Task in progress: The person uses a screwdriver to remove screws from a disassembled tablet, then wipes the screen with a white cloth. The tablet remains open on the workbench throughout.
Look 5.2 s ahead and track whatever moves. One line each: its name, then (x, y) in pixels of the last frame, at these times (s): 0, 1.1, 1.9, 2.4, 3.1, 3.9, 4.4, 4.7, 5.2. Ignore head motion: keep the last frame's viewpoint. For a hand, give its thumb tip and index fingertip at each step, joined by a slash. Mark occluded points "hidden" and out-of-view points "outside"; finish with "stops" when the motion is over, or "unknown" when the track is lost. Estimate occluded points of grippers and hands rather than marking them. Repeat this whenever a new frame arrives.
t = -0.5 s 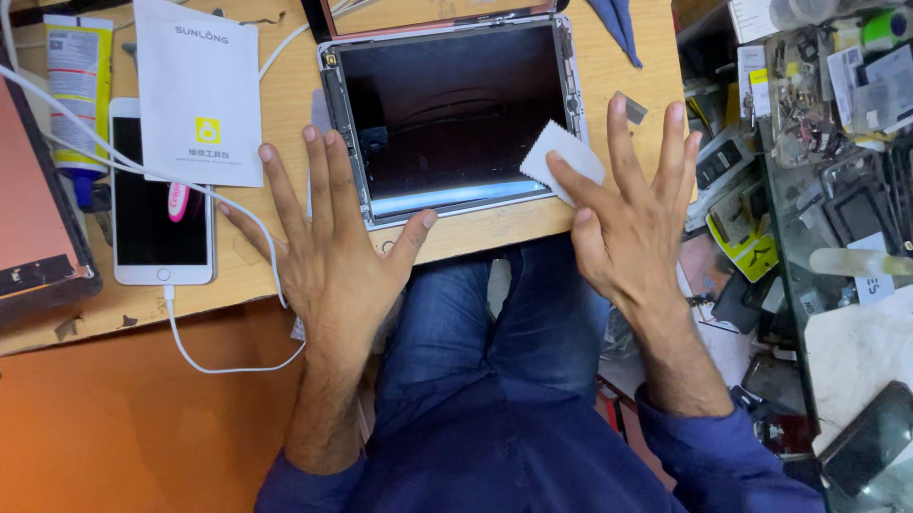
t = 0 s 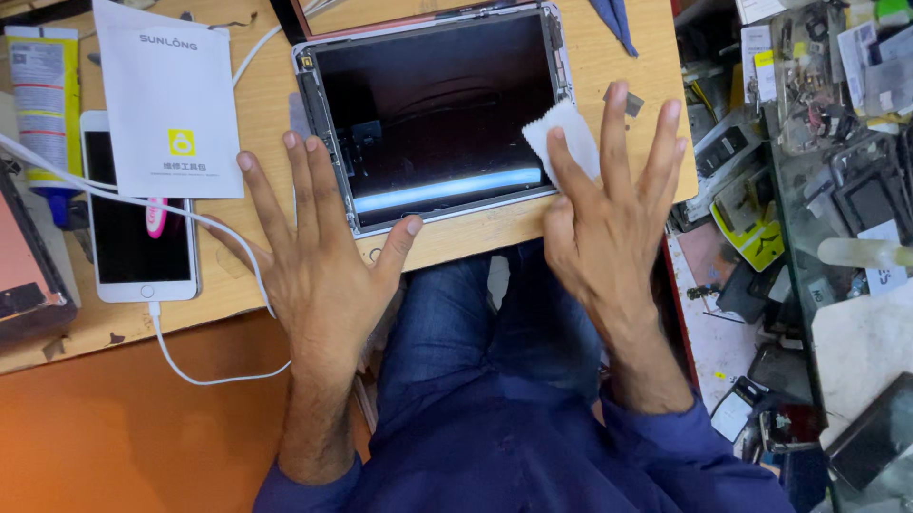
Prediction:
small white cleaning cloth: (561, 143) (569, 158) (410, 77) (441, 99) (459, 73) (403, 59) (421, 160) (502, 132) (474, 137)
left hand: (416, 226)/(307, 147) (414, 216)/(302, 142) (422, 223)/(311, 136) (303, 47)/(285, 59) (300, 36)/(293, 60) (299, 35)/(291, 55) (298, 36)/(292, 53) (298, 40)/(290, 58) (291, 35)/(288, 60)
right hand: (570, 205)/(556, 141) (568, 214)/(539, 156) (427, 142)/(407, 86) (464, 157)/(439, 100) (470, 129)/(446, 79) (421, 132)/(404, 68) (465, 201)/(426, 152) (504, 198)/(485, 139) (497, 193)/(464, 149)

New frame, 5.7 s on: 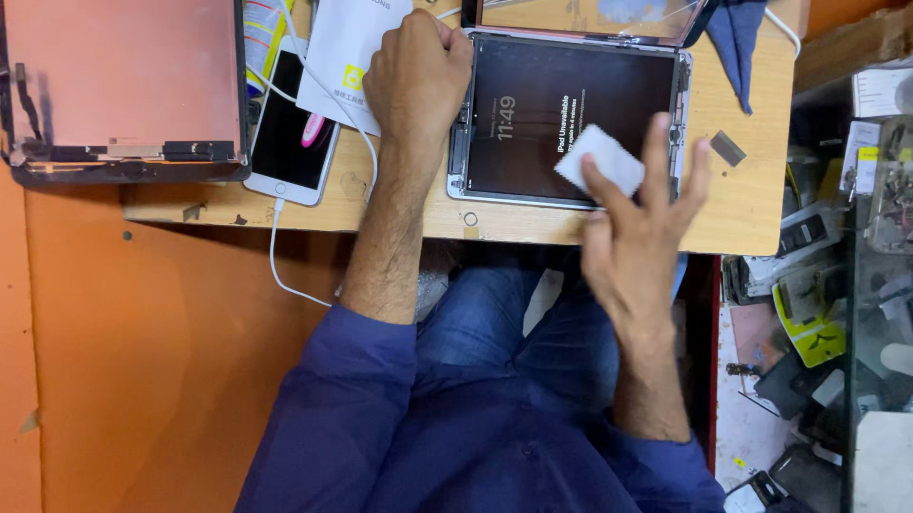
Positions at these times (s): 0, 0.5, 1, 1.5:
small white cleaning cloth: (599, 164) (599, 173) (482, 184) (474, 119)
left hand: (462, 32)/(444, 46) (467, 220)/(430, 142) stops
right hand: (601, 217)/(580, 171) (597, 231)/(579, 182) (486, 228)/(460, 182) (482, 173)/(463, 119)

